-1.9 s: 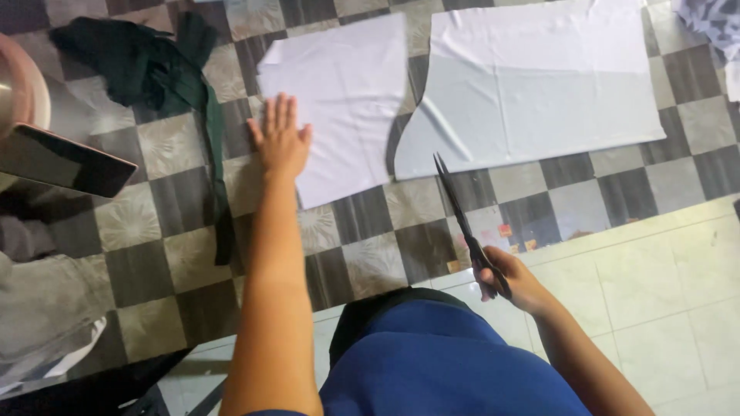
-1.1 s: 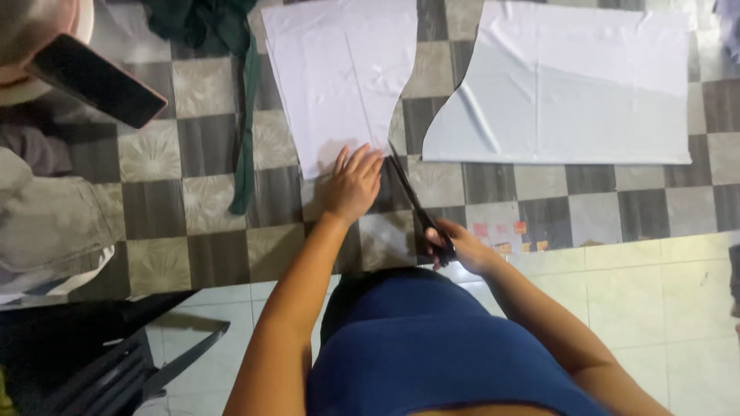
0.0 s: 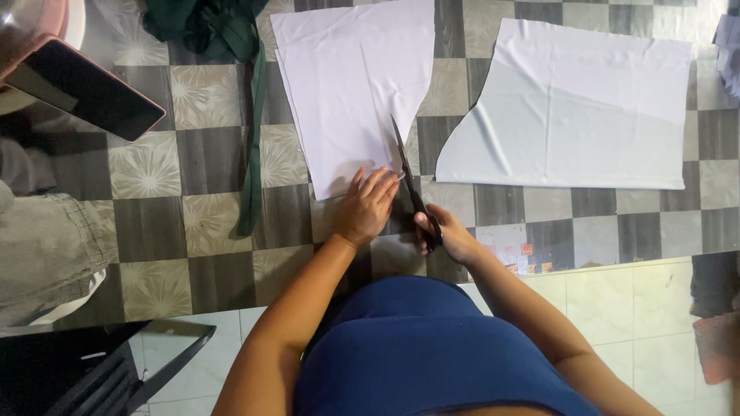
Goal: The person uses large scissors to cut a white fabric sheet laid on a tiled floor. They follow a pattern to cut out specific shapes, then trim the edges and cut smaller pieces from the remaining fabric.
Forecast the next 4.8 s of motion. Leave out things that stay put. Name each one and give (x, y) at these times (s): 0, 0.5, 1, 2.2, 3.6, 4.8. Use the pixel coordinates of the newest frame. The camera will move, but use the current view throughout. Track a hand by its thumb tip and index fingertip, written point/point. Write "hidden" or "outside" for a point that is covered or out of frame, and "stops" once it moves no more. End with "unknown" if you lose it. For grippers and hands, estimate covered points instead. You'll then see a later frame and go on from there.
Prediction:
large black scissors: (413, 192) (410, 187) (404, 157) (390, 95) (459, 159) (470, 267)
folded white fabric panel: (349, 92) (349, 92) (349, 92) (349, 92) (320, 114) (291, 136)
small white fabric piece: hidden hidden hidden hidden (404, 58) (401, 167)
left hand: (393, 197)/(399, 183) (392, 196)/(399, 181) (390, 196)/(400, 179) (392, 196)/(400, 183) (346, 202)/(336, 179) (360, 233)/(365, 221)
right hand: (413, 216)/(418, 224) (409, 210)/(414, 220) (401, 175)/(406, 188) (391, 111)/(394, 132) (463, 192)/(466, 192) (486, 291)/(491, 291)

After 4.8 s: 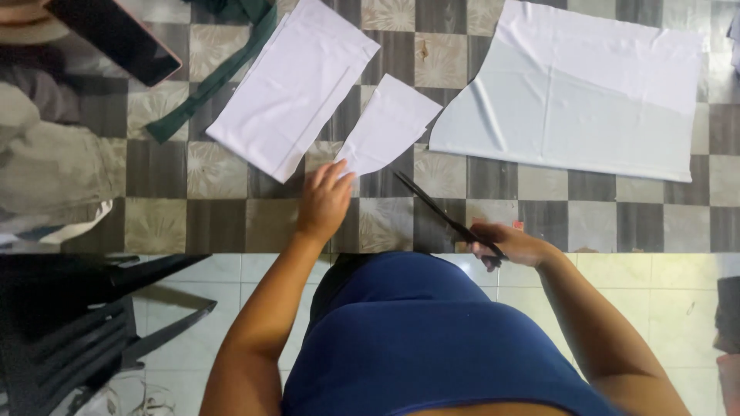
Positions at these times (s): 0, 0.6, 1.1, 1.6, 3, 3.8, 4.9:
large black scissors: (452, 223) (425, 188) (410, 173) (428, 169) (526, 233) (736, 368) outside
folded white fabric panel: (295, 90) (295, 90) (295, 90) (295, 90) (318, 74) outside outside
tiny triangular white fabric scrap: hidden hidden hidden (361, 162) (293, 113) hidden hidden
left hand: (348, 185)/(354, 172) (356, 185)/(359, 171) (354, 184)/(359, 171) (355, 177)/(359, 172) (293, 129)/(299, 124) outside outside
right hand: (464, 245)/(471, 250) (434, 210)/(444, 214) (419, 190)/(431, 197) (439, 202)/(444, 200) (513, 263)/(512, 266) (719, 382)/(707, 382) outside

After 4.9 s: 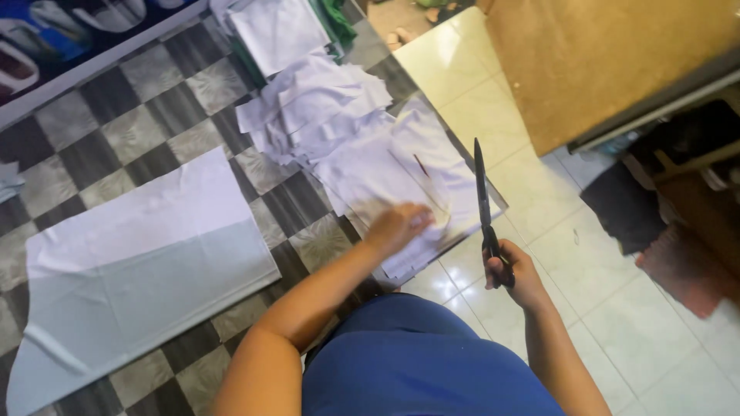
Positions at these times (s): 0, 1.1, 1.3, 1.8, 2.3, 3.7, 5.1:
large black scissors: (486, 224) (465, 193) (467, 191) (487, 192) (496, 207) (197, 310) (288, 254)
large white fabric sheet: (139, 240) (139, 240) (139, 240) (139, 240) (139, 240) (132, 269) (132, 297)
pale grey-blue fabric pattern piece: (136, 300) (136, 300) (136, 300) (136, 300) (136, 300) (77, 349) (38, 395)
left hand: (426, 219)/(426, 213) (366, 116)/(367, 108) (373, 133)/(373, 134) (436, 214)/(450, 202) (451, 197)/(461, 183) outside (235, 340)/(217, 339)
right hand: (486, 258)/(485, 257) (463, 226)/(466, 224) (466, 225)/(468, 222) (480, 224)/(482, 222) (494, 242)/(495, 239) (239, 333)/(232, 311) (321, 278)/(317, 255)

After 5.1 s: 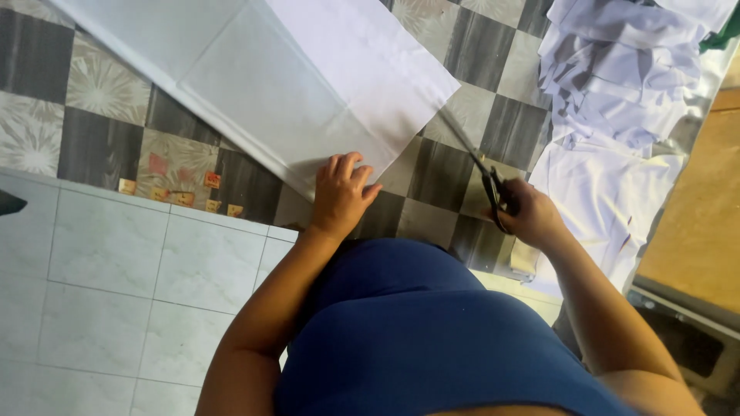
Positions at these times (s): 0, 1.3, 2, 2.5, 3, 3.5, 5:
large black scissors: (480, 165) (467, 210) (470, 205) (453, 193) (449, 192) (452, 187) (432, 213)
large white fabric sheet: (335, 52) (351, 64) stops
pale grey-blue fabric pattern piece: (231, 69) (246, 90) stops
left hand: (376, 187)/(369, 174) (369, 173)/(367, 174) (378, 180)/(370, 175) (378, 182)/(369, 174) (292, 171)/(265, 140) (267, 176)/(222, 139) (318, 205)/(279, 155)
right hand: (491, 215)/(502, 193) (487, 237)/(483, 236) (490, 229)/(491, 233) (470, 217)/(474, 217) (466, 216)/(471, 215) (471, 210)/(474, 208) (447, 243)/(448, 240)

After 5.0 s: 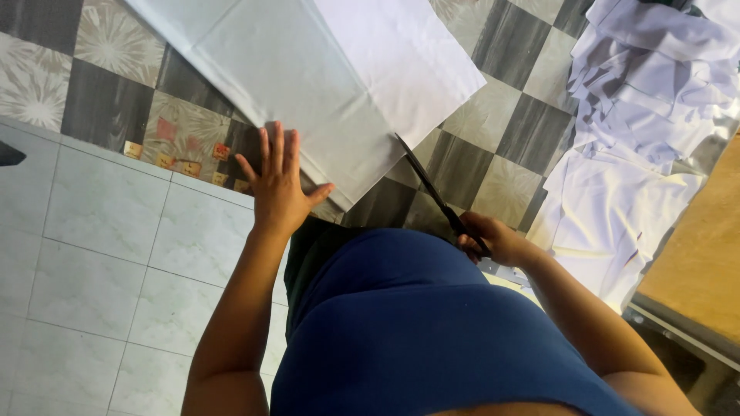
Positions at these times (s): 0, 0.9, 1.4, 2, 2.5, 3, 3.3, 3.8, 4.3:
large black scissors: (445, 209) (428, 189) (427, 193) (413, 172) (407, 163) (396, 149) (395, 142) (383, 122) (375, 108)
right hand: (458, 241)/(458, 238) (437, 220)/(441, 225) (432, 225)/(439, 226) (416, 203)/(424, 208) (409, 193)/(416, 197) (398, 182)/(406, 183) (398, 177)/(408, 181) (384, 155)/(396, 162) (378, 141)/(389, 148)

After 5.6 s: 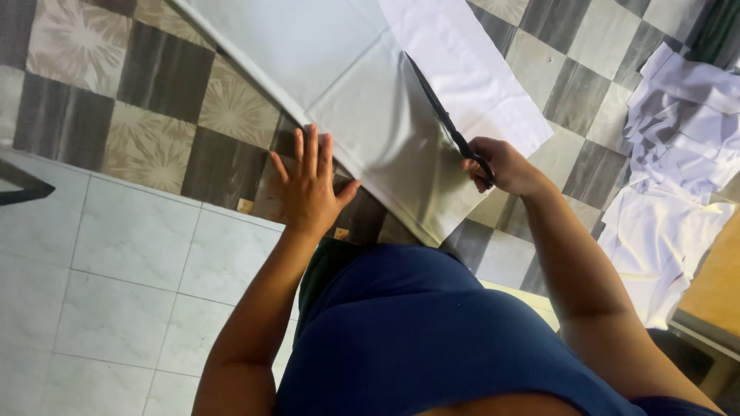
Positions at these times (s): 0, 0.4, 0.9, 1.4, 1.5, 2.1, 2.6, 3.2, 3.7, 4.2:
large black scissors: (453, 132) (443, 112) (435, 104) (447, 112) (458, 125) (464, 147) (515, 162) (486, 152) (431, 94) (420, 81)
large white fabric sheet: (453, 69) (453, 69) (453, 69) (449, 62) (457, 67) (452, 77) (454, 67) (417, 39) (405, 19) (405, 19)
pale grey-blue fabric pattern piece: (347, 92) (347, 92) (347, 92) (347, 101) (349, 98) (357, 102) (358, 99) (323, 89) (320, 76) (320, 76)
left hand: (361, 183)/(328, 137) (358, 182)/(326, 135) (357, 181)/(326, 133) (355, 182)/(324, 132) (355, 182)/(324, 132) (357, 182)/(359, 167) (297, 26)/outside (241, 31)/outside (239, 39)/outside (239, 42)/outside
right hand: (460, 163)/(466, 168) (449, 138)/(457, 151) (441, 135)/(449, 147) (453, 142)/(458, 152) (465, 155)/(470, 165) (470, 180)/(474, 184) (522, 202)/(519, 202) (481, 189)/(491, 186) (435, 126)/(447, 134) (427, 109)/(440, 124)

